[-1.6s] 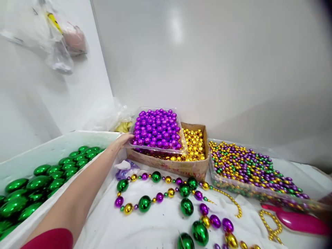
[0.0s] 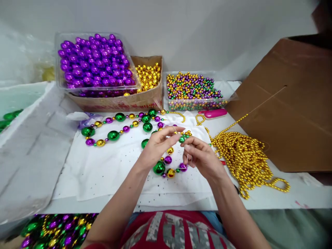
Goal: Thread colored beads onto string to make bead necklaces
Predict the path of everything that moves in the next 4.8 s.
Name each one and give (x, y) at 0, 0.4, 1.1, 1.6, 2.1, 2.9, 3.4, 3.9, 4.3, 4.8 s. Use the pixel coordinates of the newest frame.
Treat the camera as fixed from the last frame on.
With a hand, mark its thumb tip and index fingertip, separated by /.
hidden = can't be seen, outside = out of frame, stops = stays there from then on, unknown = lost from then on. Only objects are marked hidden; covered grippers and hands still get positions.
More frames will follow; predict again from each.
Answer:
long beading needle: hidden (186, 136) (191, 144) (193, 148) (180, 156) (179, 161) (184, 164) (172, 142) (180, 134) (197, 136)
small green bead: (182, 139) (192, 144) (230, 132) (196, 156) (190, 170) (189, 176) (192, 178) (185, 156) hidden hidden
medium gold bead: (170, 151) (170, 151) (170, 150) (169, 149) (163, 141) (166, 144) (175, 150) (179, 149) (188, 160) (188, 160)
left hand: (178, 136)/(183, 132) (179, 131)/(188, 131) (176, 162)/(176, 153) (169, 148)/(170, 144) (160, 140)/(164, 136) (164, 142)/(168, 139) (171, 147)/(175, 144) (170, 137)/(176, 139) (180, 127)/(187, 128) (191, 141)/(194, 141)
right hand: (185, 146)/(185, 145) (195, 150)/(191, 143) (230, 138)/(231, 133) (198, 159)/(194, 153) (191, 174)/(187, 169) (190, 180)/(186, 175) (192, 182)/(189, 177) (188, 161)/(185, 152) (188, 147)/(185, 150) (203, 151)/(200, 152)

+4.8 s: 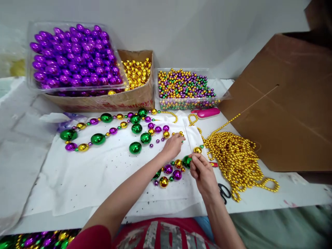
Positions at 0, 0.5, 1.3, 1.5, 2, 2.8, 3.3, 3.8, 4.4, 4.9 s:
long beading needle: (188, 140) (183, 149) (181, 156) (179, 159) (171, 160) (169, 161) (169, 154) (158, 164) (160, 165) (164, 164)
small green bead: (176, 142) (171, 141) (179, 148) stops
small purple bead: (151, 145) (151, 146) (152, 146) (152, 146) (156, 145) (155, 146) (161, 159) (168, 175) (169, 176) (171, 174)
large green bead: (135, 148) (135, 148) (135, 148) (135, 148) (135, 148) (135, 148) (135, 148) (138, 146) (142, 146) (152, 150)
left hand: (183, 144)/(186, 144) (172, 141)/(174, 140) (154, 148)/(157, 144) (155, 148)/(156, 147) (155, 146)/(157, 142) (154, 147)/(155, 145) (154, 153)/(155, 150) (133, 143)/(138, 143) (134, 144)/(139, 143) (146, 152)/(148, 143)
right hand: (194, 156)/(191, 158) (191, 164)/(189, 164) (189, 167)/(186, 167) (185, 168)/(183, 170) (185, 176)/(182, 175) (182, 177)/(181, 176) (178, 170)/(178, 173) (171, 178)/(171, 181) (172, 180)/(172, 182) (174, 180)/(174, 180)

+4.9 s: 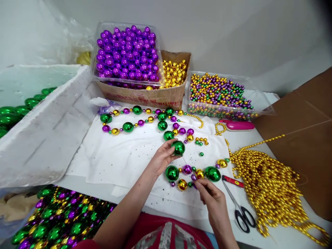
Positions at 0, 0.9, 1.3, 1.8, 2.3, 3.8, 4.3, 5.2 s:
long beading needle: (187, 165) (172, 137) (193, 147) (219, 156) (200, 164) (198, 164) (188, 123) (240, 56)
unfinished multicolored bead strand: (182, 185) (182, 185) (182, 185) (182, 185) (182, 185) (182, 185) (187, 186) (189, 190)
medium gold bead: (200, 174) (200, 174) (200, 174) (200, 174) (200, 174) (200, 174) (193, 173) (177, 171)
small purple bead: (193, 177) (188, 161) hidden hidden hidden hidden hidden hidden
large green bead: (178, 148) (181, 151) (192, 167) (214, 171) (208, 186) (210, 191) (204, 170) (173, 161)
small gold bead: (206, 143) (206, 143) (206, 143) (195, 140) (182, 137) (183, 142) (202, 150) (173, 146)
left hand: (175, 148)/(177, 140) (175, 137)/(179, 139) (192, 139)/(200, 141) (210, 143)/(212, 144) (182, 138)/(184, 134) (182, 143)/(184, 140) (201, 140)/(204, 143) (182, 157)/(187, 158)
right hand: (197, 184)/(195, 183) (194, 163)/(192, 160) (197, 161)/(191, 162) (229, 170)/(222, 161) (211, 180)/(204, 169) (214, 189)/(207, 178) (203, 156)/(200, 153) (226, 82)/(207, 93)

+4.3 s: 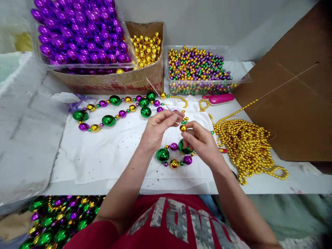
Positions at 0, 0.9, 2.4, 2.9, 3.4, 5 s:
long beading needle: (163, 102) outside (132, 139) (65, 89) (35, 68) hidden
unfinished multicolored bead strand: (174, 164) (174, 168) (170, 149) (173, 151) (171, 152) (173, 149)
medium gold bead: (177, 148) (159, 152) hidden (128, 148) (126, 149) (129, 148)
large green bead: (185, 146) (152, 144) (129, 135) (131, 137) (114, 139) (112, 143)
small gold bead: (183, 128) (152, 132) hidden hidden (103, 136) (102, 142)
left hand: (177, 117)/(181, 120) (158, 137)/(166, 138) (138, 140)/(140, 138) (84, 116)/(90, 113) (51, 98)/(59, 96) unknown
right hand: (183, 133)/(181, 131) (181, 36)/(165, 56) (138, 146)/(139, 150) (219, 127)/(213, 125) (220, 131)/(218, 131) (224, 133)/(220, 131)

